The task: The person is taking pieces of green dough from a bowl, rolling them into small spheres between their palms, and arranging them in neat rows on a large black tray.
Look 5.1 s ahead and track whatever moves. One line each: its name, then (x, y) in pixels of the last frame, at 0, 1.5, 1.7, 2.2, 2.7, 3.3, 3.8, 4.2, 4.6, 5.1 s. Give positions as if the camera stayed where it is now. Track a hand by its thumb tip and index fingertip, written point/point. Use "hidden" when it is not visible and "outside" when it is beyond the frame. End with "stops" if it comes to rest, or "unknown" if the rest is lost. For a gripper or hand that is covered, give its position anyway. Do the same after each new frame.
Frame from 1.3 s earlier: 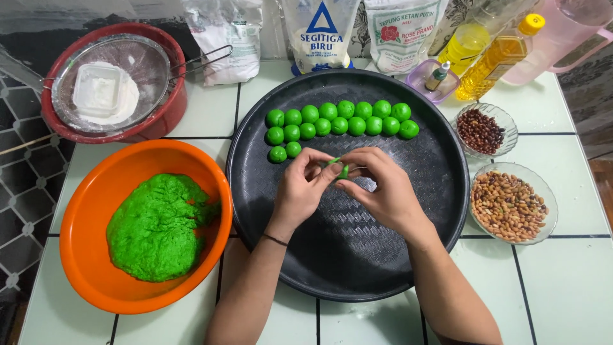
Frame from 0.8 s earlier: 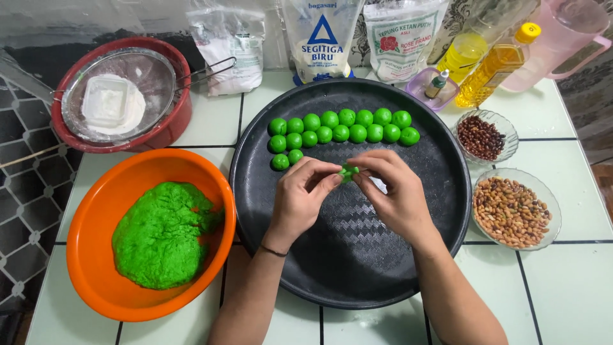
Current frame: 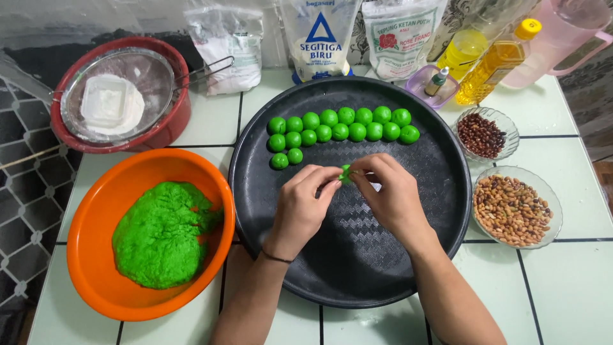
left hand: (338, 180)/(342, 170) (341, 186)/(342, 164) (346, 192)/(346, 162) (345, 189)/(344, 168) (344, 189)/(345, 165) (342, 181)/(344, 162) (345, 176)/(343, 156) (346, 176)/(347, 159) (340, 172)/(343, 151) (342, 177)/(347, 154)
right hand: (355, 176)/(352, 168) (361, 174)/(355, 159) (358, 178)/(354, 168) (360, 182)/(354, 168) (357, 179)/(350, 169) (354, 178)/(350, 166) (359, 182)/(354, 143) (363, 177)/(358, 156) (349, 185)/(349, 165) (345, 186)/(345, 170)

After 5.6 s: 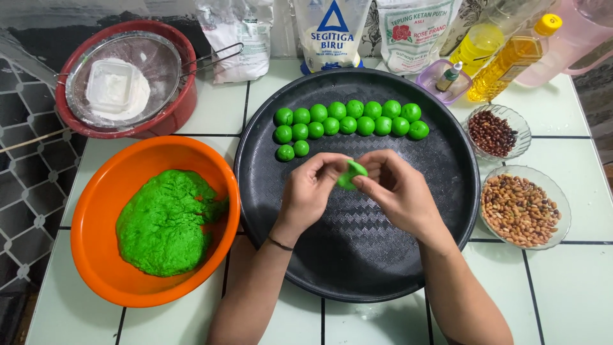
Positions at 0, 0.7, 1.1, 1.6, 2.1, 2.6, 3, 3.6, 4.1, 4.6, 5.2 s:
small piece of green dough: (351, 174) (371, 154) (349, 174) (348, 178) (352, 172) (364, 173) (360, 175) (354, 182) (362, 172) (352, 176) (352, 176)
left hand: (350, 167)/(350, 158) (337, 162)/(347, 145) (350, 172)/(353, 161) (349, 170)/(353, 166) (352, 180)/(352, 169) (357, 184)/(356, 161) (354, 184)/(354, 155) (347, 184)/(350, 166) (347, 174)/(348, 165) (346, 170)/(350, 160) (353, 181)/(355, 172)
right hand: (357, 182)/(357, 162) (369, 169)/(370, 153) (367, 174)/(366, 146) (358, 178)/(356, 158) (362, 176)/(360, 154) (373, 167)/(370, 153) (365, 175)/(363, 163) (360, 178)/(356, 162) (372, 172)/(370, 157) (370, 174)/(367, 148) (364, 184)/(362, 160)

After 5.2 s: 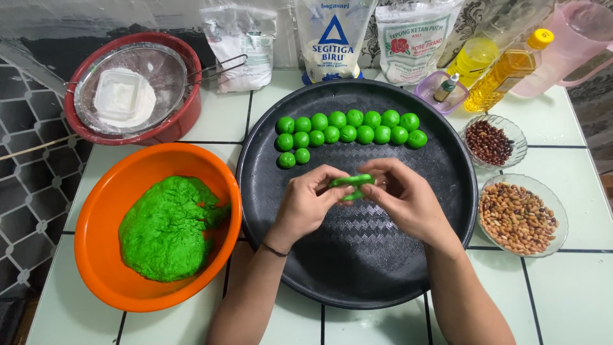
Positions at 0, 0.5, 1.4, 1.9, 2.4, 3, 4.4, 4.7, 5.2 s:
small piece of green dough: (351, 183) (350, 181) (358, 185) (369, 165) (355, 169) (355, 182) (360, 168) (364, 164) (355, 173)
left hand: (353, 187)/(355, 179) (346, 180)/(346, 166) (346, 193)/(348, 177) (340, 177)/(350, 162) (349, 175)/(351, 158) (356, 188)/(350, 175) (329, 176)/(332, 167) (343, 178)/(343, 167) (349, 178)/(349, 163)
right hand: (364, 190)/(361, 168) (361, 190)/(357, 163) (380, 189)/(373, 170) (393, 160)/(399, 139) (378, 170)/(376, 147) (368, 188)/(362, 167) (393, 167)/(392, 148) (385, 166)/(387, 140) (381, 175)/(377, 145)

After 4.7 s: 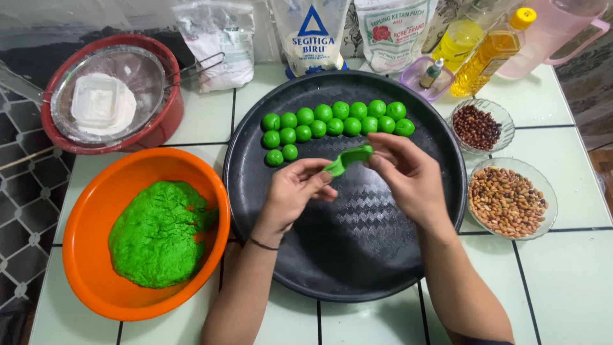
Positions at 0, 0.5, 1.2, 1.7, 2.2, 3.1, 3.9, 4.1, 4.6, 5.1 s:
small piece of green dough: (349, 159) (341, 168) (347, 176) (339, 179) (347, 180) (350, 168) (348, 188) (350, 184) (351, 180) (346, 184)
left hand: (328, 174)/(329, 162) (335, 174)/(334, 158) (340, 185)/(341, 169) (336, 179)/(335, 170) (336, 183)/(335, 175) (346, 178)/(345, 173) (341, 186)/(339, 173) (343, 182)/(348, 177) (346, 188)/(347, 172) (345, 185)/(343, 168)
right hand: (370, 160)/(370, 133) (364, 170)/(359, 140) (352, 181)/(348, 159) (342, 190)/(339, 170) (361, 185)/(356, 169) (358, 166)/(361, 141) (348, 198)/(338, 176) (354, 194)/(348, 175) (358, 185)/(351, 163) (348, 201)/(345, 170)

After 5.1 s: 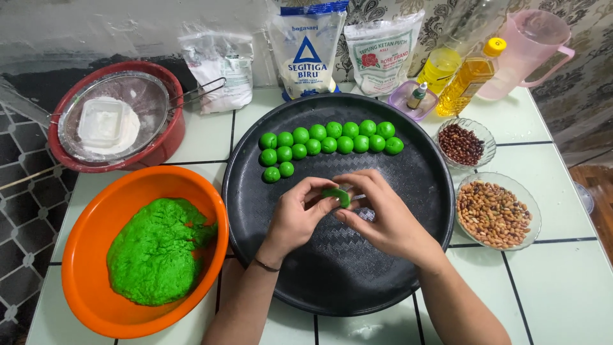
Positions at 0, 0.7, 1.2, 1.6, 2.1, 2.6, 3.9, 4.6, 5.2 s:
small piece of green dough: (339, 196) (347, 202) (347, 168) (330, 175) (331, 188) (341, 197) (340, 183) (335, 194) (330, 192)
left hand: (339, 199)/(336, 183) (334, 211)/(336, 197) (328, 193)/(329, 170) (325, 183)/(319, 171) (335, 195)/(330, 182) (337, 204)/(334, 194) (336, 200)/(335, 178) (328, 194)/(328, 181) (328, 192)/(322, 181)
right hand: (341, 213)/(338, 184) (364, 196)/(356, 180) (367, 183)/(377, 138) (347, 188)/(351, 152) (338, 197)/(334, 177) (354, 197)/(347, 184) (343, 192)/(342, 173) (338, 200)/(335, 183) (338, 201)/(334, 183)

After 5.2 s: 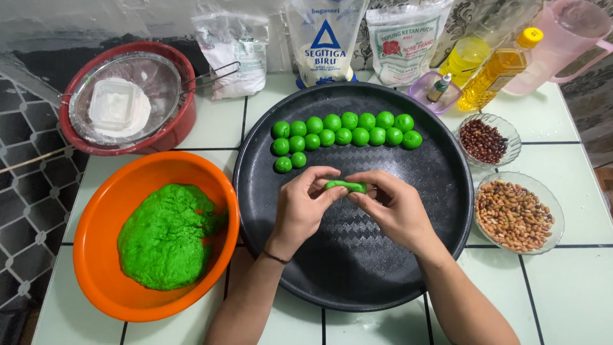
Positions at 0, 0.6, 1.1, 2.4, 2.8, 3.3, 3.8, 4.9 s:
small piece of green dough: (346, 187) (359, 182) (343, 166) (350, 185) (346, 186) (342, 192) (349, 190) (304, 189)
left hand: (344, 186)/(338, 175) (335, 190)/(338, 175) (334, 176)/(327, 151) (345, 192)/(347, 172) (346, 190)/(343, 175) (349, 195)/(344, 181) (338, 190)/(341, 178) (297, 145)/(314, 147)
right hand: (354, 197)/(350, 177) (383, 178)/(378, 160) (353, 200)/(360, 148) (354, 191)/(351, 173) (349, 197)/(346, 175) (355, 200)/(348, 185) (368, 192)/(363, 178) (343, 220)/(329, 183)

